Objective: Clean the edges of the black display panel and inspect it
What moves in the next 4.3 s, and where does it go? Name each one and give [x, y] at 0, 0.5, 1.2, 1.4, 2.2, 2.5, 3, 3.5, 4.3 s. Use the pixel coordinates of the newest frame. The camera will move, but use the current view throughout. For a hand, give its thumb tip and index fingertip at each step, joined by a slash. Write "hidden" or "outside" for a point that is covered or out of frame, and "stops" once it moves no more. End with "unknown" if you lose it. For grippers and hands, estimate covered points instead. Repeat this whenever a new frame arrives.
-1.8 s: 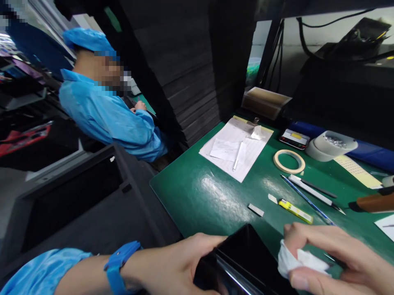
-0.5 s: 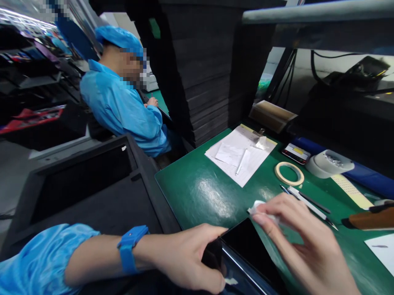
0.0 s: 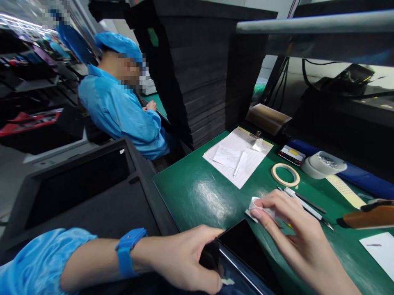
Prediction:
white cleaning wipe: [260, 207] [258, 220] [271, 237] [264, 231] [236, 218] [232, 218] [255, 211] [275, 202] [245, 187]
small metal blade: [251, 216] [251, 216] [251, 216] [251, 216] [251, 216] [251, 216] [251, 216] [251, 216] [252, 201]
left hand: outside/[221, 274] [224, 294]/[225, 266] outside/[227, 266] [222, 292]/[220, 267] [223, 289]/[219, 264] [220, 287]/[221, 262] [224, 290]/[226, 262] [221, 292]/[225, 264] [220, 291]/[223, 263]
right hand: [256, 208]/[255, 214] [247, 214]/[249, 222] [269, 234]/[265, 239] [261, 237]/[263, 235] [239, 236]/[245, 224] [234, 216]/[234, 224] [258, 216]/[254, 219] [269, 200]/[273, 204] [257, 207]/[251, 200]

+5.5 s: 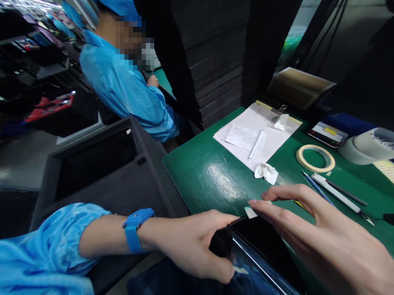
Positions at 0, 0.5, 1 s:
small metal blade: [251, 212] [252, 212] [269, 205]
right hand: [281, 225]/[265, 203] [294, 230]/[254, 204] [302, 231]/[281, 200]

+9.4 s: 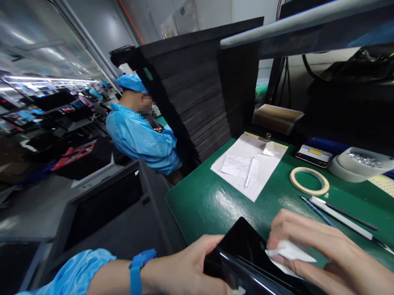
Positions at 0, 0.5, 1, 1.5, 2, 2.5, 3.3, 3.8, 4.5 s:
black display panel: [243, 264] [242, 270] [242, 268] [243, 269] [242, 272] [243, 269] [236, 269] [232, 270] [246, 271]
white cleaning wipe: [288, 255] [260, 243] [258, 232] [261, 230] [249, 244] [264, 231] [254, 242] [246, 251] [256, 231]
left hand: outside/[240, 276] outside/[239, 290] outside/[237, 291] outside/[237, 291] outside/[238, 284] outside/[241, 279] unknown
right hand: [278, 253]/[273, 254] [255, 241]/[251, 237] [254, 228]/[251, 229] [260, 226]/[253, 226] [251, 234]/[242, 235] [254, 251]/[252, 237] unknown

